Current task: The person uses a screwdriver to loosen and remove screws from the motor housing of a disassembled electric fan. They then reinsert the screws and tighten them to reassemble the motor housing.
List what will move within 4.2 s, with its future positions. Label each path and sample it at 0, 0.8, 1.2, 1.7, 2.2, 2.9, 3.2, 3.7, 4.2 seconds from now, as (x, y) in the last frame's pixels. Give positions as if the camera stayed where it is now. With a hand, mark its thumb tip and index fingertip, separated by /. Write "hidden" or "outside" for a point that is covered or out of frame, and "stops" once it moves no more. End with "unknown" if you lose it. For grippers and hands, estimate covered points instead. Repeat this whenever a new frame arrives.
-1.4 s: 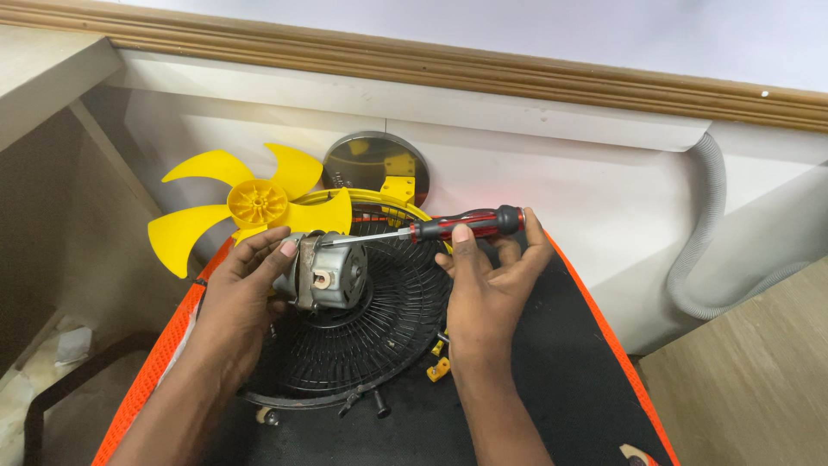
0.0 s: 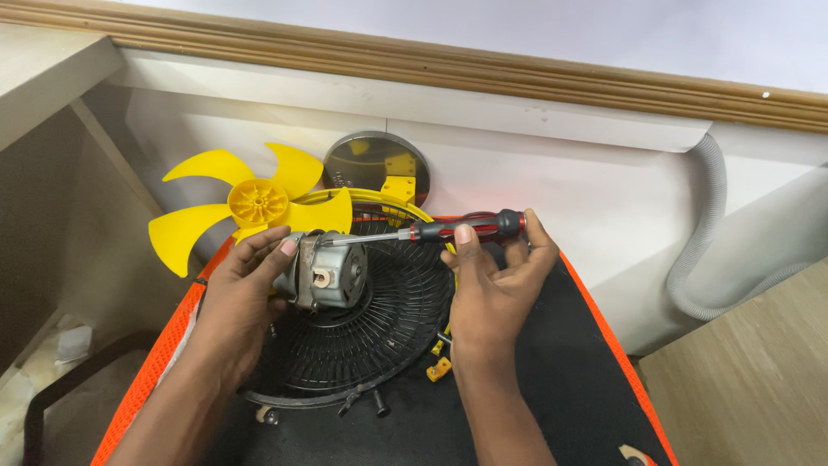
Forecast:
left hand: (287, 247)/(288, 234) (289, 245)/(289, 234) (288, 245)/(289, 233) (289, 246)/(289, 233) (288, 246)/(289, 234) (288, 245)/(289, 234) (289, 245)/(288, 233) (291, 248)/(300, 239) (291, 246)/(304, 243)

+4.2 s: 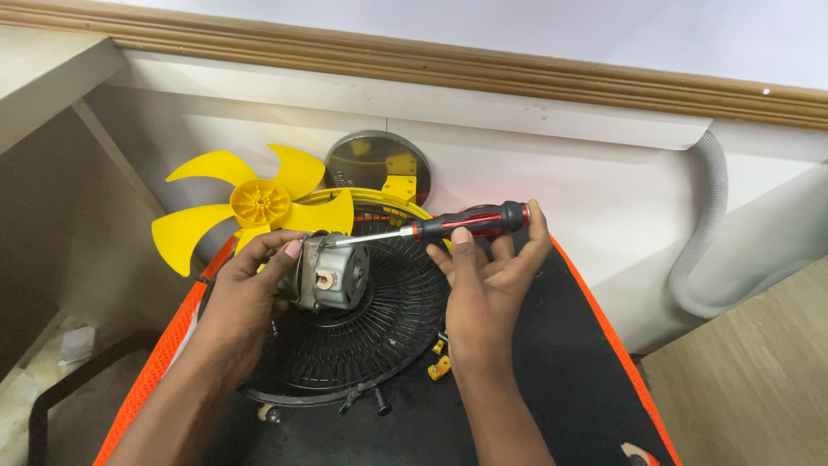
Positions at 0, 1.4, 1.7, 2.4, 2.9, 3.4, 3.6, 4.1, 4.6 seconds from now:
left hand: (293, 247)/(306, 244) (296, 243)/(296, 234) stops

